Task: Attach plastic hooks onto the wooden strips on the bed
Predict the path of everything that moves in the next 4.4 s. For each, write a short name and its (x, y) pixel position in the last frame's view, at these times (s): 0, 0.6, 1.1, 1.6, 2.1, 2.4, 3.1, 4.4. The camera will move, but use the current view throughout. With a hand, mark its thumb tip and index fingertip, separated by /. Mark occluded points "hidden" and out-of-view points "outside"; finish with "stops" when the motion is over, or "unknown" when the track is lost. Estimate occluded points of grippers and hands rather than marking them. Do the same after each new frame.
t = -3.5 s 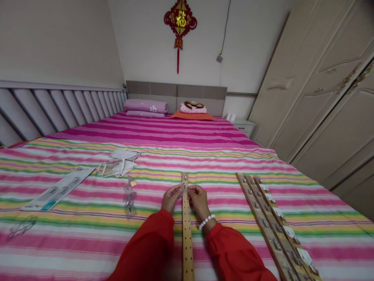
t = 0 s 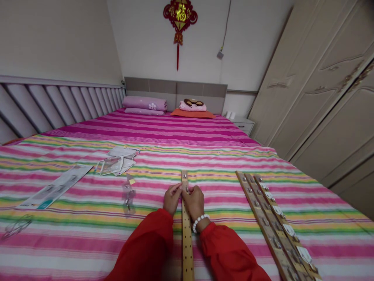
clear adhesive hook: hidden hidden hidden hidden (128, 211) (135, 209) (140, 215) (188, 223)
left hand: (183, 186)/(183, 183) (182, 185)/(183, 185) (184, 188)/(184, 183) (185, 190)/(185, 183) (182, 198)/(179, 191) (145, 205)/(141, 203) (136, 218)/(135, 213) (186, 223)/(183, 214)

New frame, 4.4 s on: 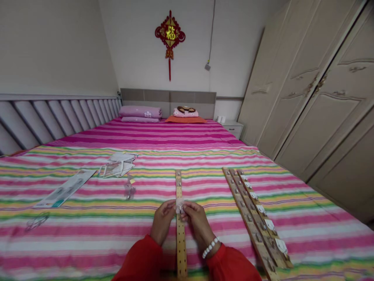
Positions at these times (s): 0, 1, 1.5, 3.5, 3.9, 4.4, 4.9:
clear adhesive hook: (179, 206) (179, 197) stops
clear adhesive hook: hidden hidden hidden (127, 196) (126, 197) (137, 203) (143, 201)
left hand: (178, 206)/(176, 202) (178, 195)/(177, 193) (179, 195)/(178, 193) (132, 199)/(128, 199) (129, 200)/(127, 207) (137, 205)/(137, 201) (141, 205)/(139, 200)
right hand: (182, 205)/(181, 204) (182, 197)/(180, 195) (181, 195)/(180, 193) (187, 210)/(185, 208) stops

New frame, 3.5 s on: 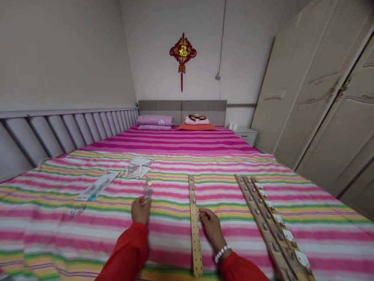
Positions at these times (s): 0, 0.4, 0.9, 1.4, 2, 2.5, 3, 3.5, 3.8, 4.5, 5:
clear adhesive hook: (147, 194) (146, 196) (155, 201) (161, 200) (161, 200) (170, 205) (175, 212) (194, 213) stops
clear adhesive hook: hidden hidden hidden hidden hidden hidden (172, 212) (164, 208) (167, 213) stops
left hand: (151, 197)/(147, 198) (148, 198)/(146, 204) (155, 204)/(155, 200) (159, 203)/(158, 198) (163, 206)/(162, 201) (172, 209)/(172, 201) (172, 205)/(175, 207) (172, 206)/(169, 201) (196, 217)/(193, 215) (195, 211)/(193, 210) (193, 212)/(193, 205)
right hand: (200, 212)/(199, 210) (201, 213)/(199, 212) (201, 213)/(199, 212) (201, 213)/(199, 212) (201, 213)/(199, 212) (188, 210)/(188, 207) (179, 212)/(178, 217) (197, 214)/(199, 215) (197, 215)/(200, 218) (198, 213)/(198, 215) (197, 213)/(198, 216)

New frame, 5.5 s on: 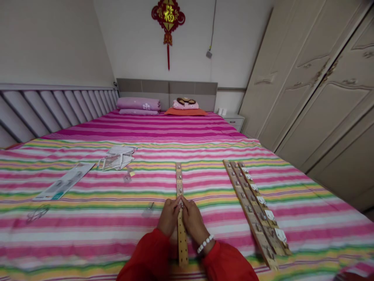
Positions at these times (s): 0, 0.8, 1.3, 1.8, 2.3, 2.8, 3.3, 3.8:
clear adhesive hook: (150, 208) (150, 208) (150, 210) (172, 224) (180, 229) (183, 223) stops
left hand: (180, 204)/(183, 196) (167, 211)/(167, 205) (150, 213)/(148, 208) (171, 225)/(170, 216) (178, 221)/(174, 214) (182, 218)/(178, 213) (181, 216)/(179, 212) (180, 221)/(183, 211)
right hand: (185, 206)/(179, 196) (188, 209)/(187, 200) (192, 212)/(191, 210) (181, 224)/(180, 218) (184, 226)/(186, 229) (185, 223)/(184, 222) (185, 220)/(183, 218) (186, 223)/(180, 213)

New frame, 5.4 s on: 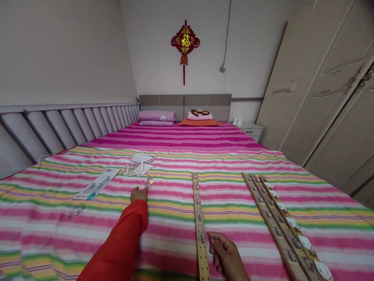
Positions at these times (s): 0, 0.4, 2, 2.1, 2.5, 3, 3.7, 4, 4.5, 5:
clear adhesive hook: hidden (150, 195) outside outside (209, 274) (206, 266) (206, 270) hidden hidden hidden
right hand: (210, 238)/(208, 236) (211, 238)/(208, 236) (220, 278)/outside (219, 271)/(219, 280) (208, 257)/(211, 262) (208, 254)/(211, 258) (207, 256)/(209, 266) (206, 272)/(204, 270) (202, 272)/(205, 272) (204, 267)/(203, 261)

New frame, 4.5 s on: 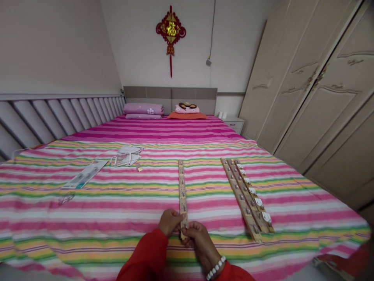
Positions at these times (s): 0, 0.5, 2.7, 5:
perforated wooden strip: (183, 199) (182, 194) (229, 193) (202, 187)
left hand: (188, 213)/(179, 219) (185, 209)/(180, 213) (174, 239)/(171, 207) (206, 218)/(187, 199)
right hand: (182, 229)/(185, 229) (184, 224)/(183, 221) (220, 237)/(224, 212) (211, 212)/(206, 212)

